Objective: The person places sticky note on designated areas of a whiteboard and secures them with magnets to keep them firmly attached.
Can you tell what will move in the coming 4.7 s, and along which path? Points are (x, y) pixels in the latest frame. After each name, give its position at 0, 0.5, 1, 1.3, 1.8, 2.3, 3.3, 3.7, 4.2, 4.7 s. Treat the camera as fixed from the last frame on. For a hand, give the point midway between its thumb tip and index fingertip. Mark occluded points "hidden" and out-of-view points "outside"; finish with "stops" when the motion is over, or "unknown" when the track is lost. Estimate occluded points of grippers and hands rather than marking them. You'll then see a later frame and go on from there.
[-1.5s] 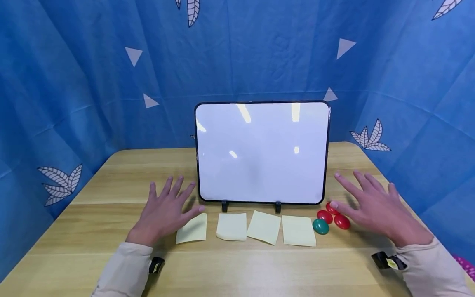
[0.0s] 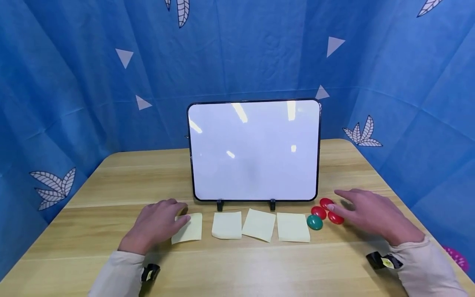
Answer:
pale yellow sticky note: (188, 229) (188, 229) (186, 227) (184, 229) (187, 225) (191, 219) (196, 211) (197, 204) (204, 199) (208, 189)
round red magnet: (335, 218) (335, 218) (334, 218) (334, 217) (333, 216) (333, 214) (326, 208) (323, 206) stops
left hand: (184, 215) (182, 221) (180, 222) (176, 219) (176, 216) (178, 215) (180, 209) (181, 204) (187, 202) (192, 191)
right hand: (329, 202) (331, 213) (330, 220) (330, 220) (330, 219) (329, 217) (322, 209) (320, 208) stops

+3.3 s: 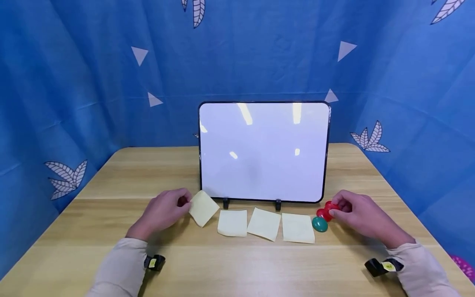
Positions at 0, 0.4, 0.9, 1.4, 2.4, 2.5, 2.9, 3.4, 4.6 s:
pale yellow sticky note: (203, 208) (204, 201) (211, 196) (215, 187) (218, 164) (217, 162) (217, 159) stops
round red magnet: (332, 210) (329, 208) (328, 207) (326, 208) (325, 207) (324, 207) (324, 206) (320, 203) (290, 177)
left hand: (187, 205) (188, 200) (194, 198) (199, 188) (203, 165) (203, 165) (203, 161) stops
right hand: (328, 211) (325, 210) (326, 209) (324, 209) (323, 207) (323, 207) (322, 207) (319, 205) (289, 180)

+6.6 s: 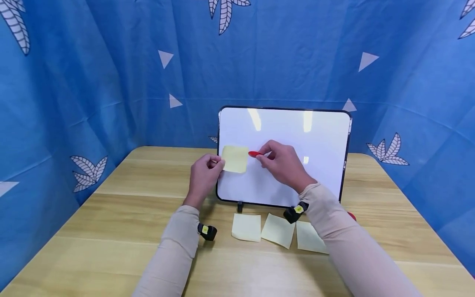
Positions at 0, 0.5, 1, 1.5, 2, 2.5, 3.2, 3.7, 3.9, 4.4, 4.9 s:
round red magnet: (255, 154) (243, 150) (238, 148) (237, 144) stops
left hand: (220, 161) (220, 161) (221, 161) (220, 160) (219, 159) (218, 162) (224, 175) (235, 188) (237, 192) (239, 201) (237, 210)
right hand: (255, 158) (243, 153) (237, 151) (235, 145) (235, 142) (239, 143) (252, 156) (263, 164) (267, 167) (276, 178) (287, 191)

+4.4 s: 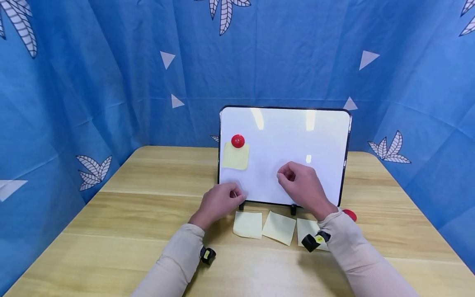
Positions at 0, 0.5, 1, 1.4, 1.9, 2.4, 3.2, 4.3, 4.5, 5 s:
left hand: (240, 200) (239, 208) (238, 214) (236, 217) (235, 217) (235, 218) (235, 218) (235, 213) stops
right hand: (277, 176) (287, 189) (299, 194) (309, 197) (323, 200) (335, 207) (336, 214) (334, 223) stops

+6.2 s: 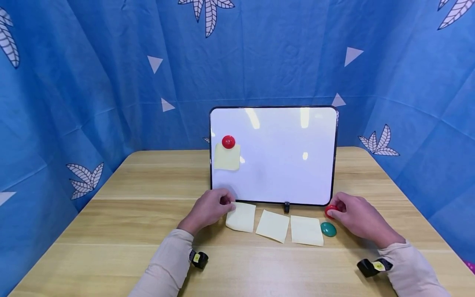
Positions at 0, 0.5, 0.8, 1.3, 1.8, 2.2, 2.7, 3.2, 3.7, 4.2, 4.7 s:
pale yellow sticky note: (241, 217) (242, 214) (242, 213) (243, 209) (244, 198) (243, 189) (246, 182) (247, 178) (249, 171) (252, 165) (258, 163)
round red magnet: (332, 211) (329, 208) (329, 207) (327, 208) (326, 207) (326, 208) (325, 208) (325, 209) (324, 207) (322, 205) (318, 200)
left hand: (231, 207) (231, 205) (232, 203) (233, 198) (234, 188) (232, 178) (233, 171) (233, 168) (234, 161) (237, 156) (243, 155)
right hand: (326, 213) (324, 209) (323, 209) (322, 208) (321, 209) (320, 209) (320, 209) (320, 210) (319, 208) (318, 205) (314, 201)

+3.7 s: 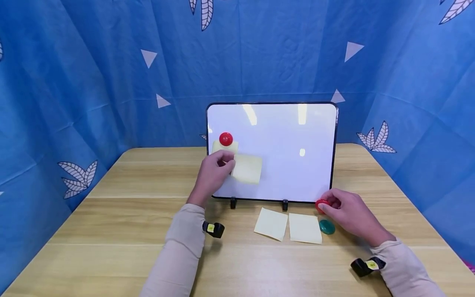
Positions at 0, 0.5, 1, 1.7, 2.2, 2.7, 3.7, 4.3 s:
pale yellow sticky note: (247, 169) (250, 163) (256, 161) (251, 158) stops
round red magnet: (322, 205) (320, 203) (317, 198) (302, 185) (288, 169) (277, 156) (260, 145) (251, 143)
left hand: (232, 159) (234, 154) (241, 153) (236, 151) stops
right hand: (317, 206) (316, 203) (313, 200) (299, 184) (286, 169) (276, 156) (259, 147) (251, 145)

